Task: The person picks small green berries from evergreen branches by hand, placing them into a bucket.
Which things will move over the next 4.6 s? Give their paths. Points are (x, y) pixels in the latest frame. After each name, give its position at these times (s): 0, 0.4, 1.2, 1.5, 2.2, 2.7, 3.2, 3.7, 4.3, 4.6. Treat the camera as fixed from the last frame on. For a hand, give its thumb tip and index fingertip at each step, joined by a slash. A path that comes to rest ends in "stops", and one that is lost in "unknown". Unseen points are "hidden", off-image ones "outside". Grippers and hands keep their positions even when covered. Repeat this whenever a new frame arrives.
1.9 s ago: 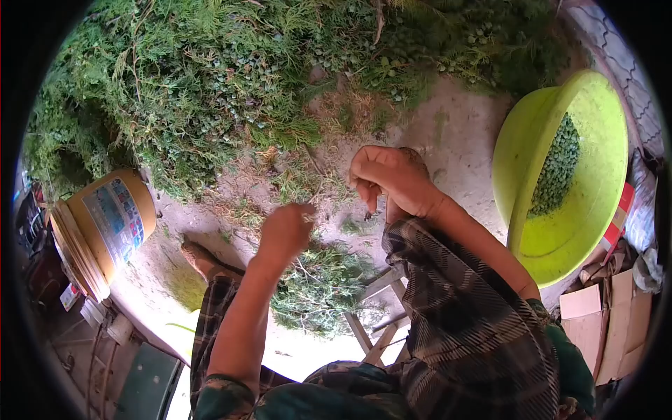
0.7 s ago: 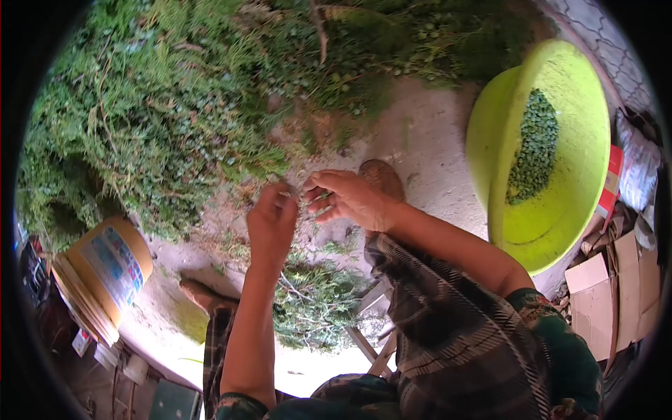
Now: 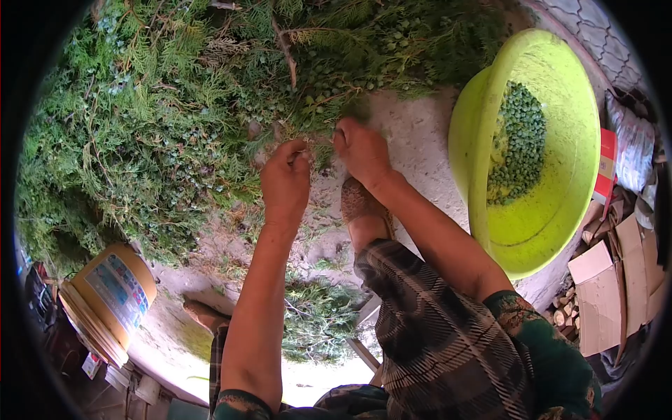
leafy evergreen sprig: (328, 111) (338, 111) (246, 146) (251, 165) (254, 172) (248, 197) (248, 184) (243, 176) (253, 178) (218, 187)
left hand: (304, 156)/(304, 147) (331, 120)/(328, 105) (215, 163)/(221, 162) (221, 180)/(225, 182) (219, 186)/(224, 186) (208, 205)/(214, 206) (205, 200)/(215, 196) (211, 192)/(219, 187) (227, 188)/(234, 188) (180, 201)/(186, 202)
right hand: (335, 138)/(343, 128) (347, 146)/(356, 138) (384, 123)/(376, 136) (345, 168)/(353, 164) (552, 152)/(553, 140) (388, 130)/(388, 123) (314, 181)/(307, 185) (256, 205)/(263, 205) (269, 206)/(267, 202) (338, 160)/(332, 156)

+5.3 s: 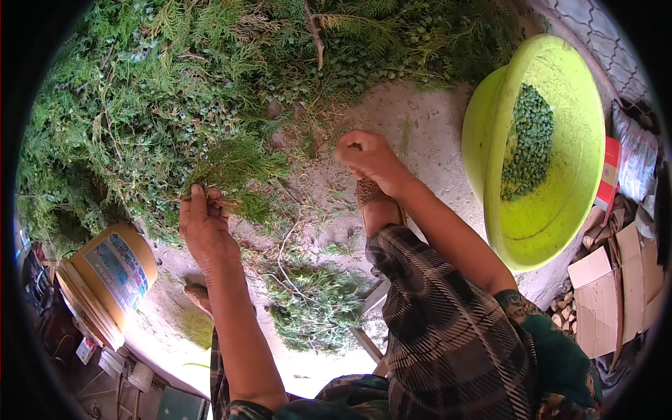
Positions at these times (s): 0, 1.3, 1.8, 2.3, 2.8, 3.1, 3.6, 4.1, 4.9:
leafy evergreen sprig: (239, 176) (225, 196) (247, 169) (235, 183) (248, 179) (253, 175) (233, 180) (240, 190) (250, 156)
left hand: (194, 187)/(200, 190) (198, 179)/(214, 163) (192, 170)/(209, 191) (210, 169)/(219, 182) (228, 168)/(244, 157) (231, 166)/(239, 169) (220, 174)/(226, 161) (219, 172)/(223, 168) (226, 176)/(229, 173)
right hand: (343, 154)/(340, 152) (259, 194)/(270, 202) (239, 217)/(245, 210) (247, 215)/(244, 211) (267, 207)/(247, 191) (276, 198)/(255, 185) (261, 200)/(265, 202) (260, 208)/(263, 203) (261, 198)/(264, 189)

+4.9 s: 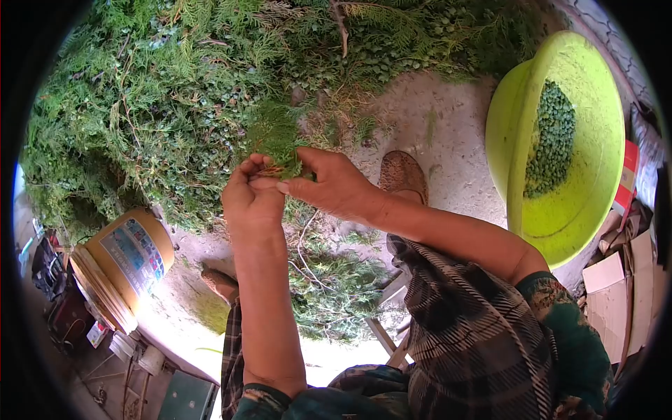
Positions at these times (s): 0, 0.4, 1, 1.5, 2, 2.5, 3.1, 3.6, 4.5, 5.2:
leafy evergreen sprig: (273, 142) (199, 181) (237, 208) (245, 213) (271, 198) (224, 225) (250, 225) (295, 229) hidden hidden
left hand: (248, 161)/(252, 158) (187, 168)/(185, 157) (206, 166)/(222, 161) (214, 168)/(236, 162) (225, 175)/(243, 168) (193, 192)/(204, 189) (215, 202)/(225, 206) (286, 229)/(287, 224) (274, 165)/(266, 162) (248, 149)/(232, 136)
right hand: (285, 184)/(287, 175) (314, 179)/(311, 195) (271, 198)/(271, 178) (266, 191)/(281, 204) (273, 189)/(275, 187) (297, 188)/(297, 187) (305, 245)/(308, 243) (545, 155)/(546, 128) (313, 180)/(314, 185) (315, 174)/(315, 188)

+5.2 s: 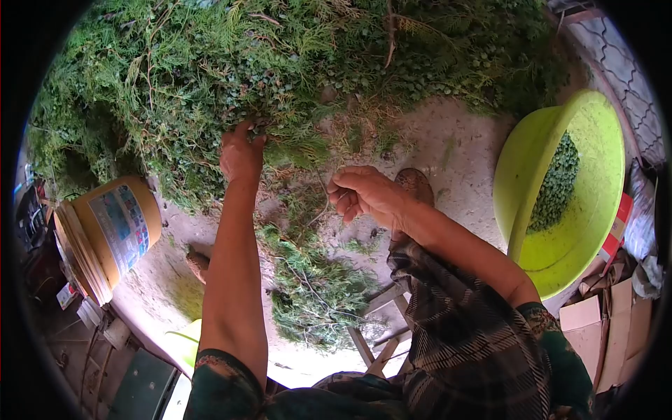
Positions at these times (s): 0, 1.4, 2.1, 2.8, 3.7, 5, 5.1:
small evergreen sprig: hidden (314, 151) (321, 138) (306, 155) (303, 212) hidden hidden
handful of green berries: hidden (327, 168) (342, 187) (353, 181) (372, 179) (360, 185) (353, 184)
left hand: (266, 137)/(252, 120) (313, 176)/(321, 156) (308, 171)/(314, 154) (260, 169)/(260, 148) (301, 225)/(299, 233) (300, 155)/(299, 155) (309, 164)/(312, 163)
right hand: (336, 176)/(333, 190) (337, 143)/(319, 154) (328, 158)/(324, 178) (343, 158)/(338, 169) (365, 158)/(361, 172) (355, 163)/(347, 174) (349, 163)/(340, 173)

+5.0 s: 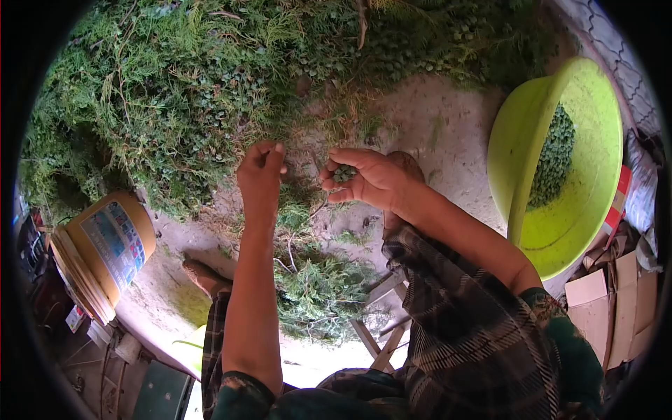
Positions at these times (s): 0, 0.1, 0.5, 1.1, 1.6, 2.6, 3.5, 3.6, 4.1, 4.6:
handful of green berries: (343, 174) (336, 174) (339, 178) (341, 178) (344, 180) (334, 189) (337, 188) (337, 187) (337, 189) (330, 204)
left hand: (279, 150)/(278, 149) (287, 158)/(291, 157) (266, 169)/(251, 146) (221, 159)/(215, 153) (275, 209)/(275, 200) (327, 258)/(312, 220) (218, 196)/(199, 170) (226, 210)/(212, 183) (230, 224)/(230, 216) (249, 205)/(242, 200)
right hand: (336, 152)/(329, 164) (329, 153)/(321, 164) (328, 157)/(325, 172) (332, 156)/(329, 174) (336, 157)/(331, 174) (326, 166)/(318, 184) (328, 166)/(324, 184) (327, 166)/(323, 184) (326, 168)/(323, 186) (312, 185)/(309, 194)

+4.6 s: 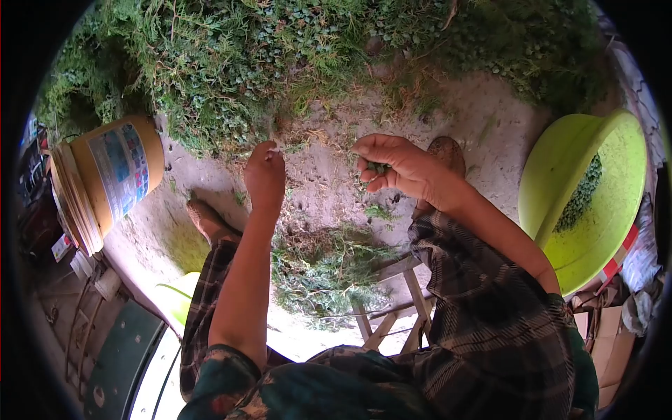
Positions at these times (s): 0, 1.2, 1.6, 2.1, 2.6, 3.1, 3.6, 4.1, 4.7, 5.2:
handful of green berries: (377, 168) hidden hidden (383, 164) (378, 170) (371, 170) (365, 162) (359, 153) (362, 162) (351, 163)
tiny twig with berries: (273, 152) (337, 158) (330, 158) hidden hidden hidden hidden hidden hidden hidden
left hand: (281, 152)/(274, 145) (345, 161)/(344, 147) (333, 157)/(339, 146) (274, 154)/(275, 148) (245, 157)/(236, 153) (240, 166)/(241, 167) (273, 150)/(283, 142) (292, 183)/(294, 177) (250, 139)/(248, 133) (315, 164)/(315, 157)
right hand: (364, 144)/(356, 153) (352, 149)/(348, 159) (369, 131)/(373, 135) (367, 133)/(375, 160) (362, 143)/(365, 163) (353, 144)/(359, 161) (309, 150)/(310, 151) (346, 126)/(341, 138) (345, 140)/(345, 155) (343, 131)/(333, 150)

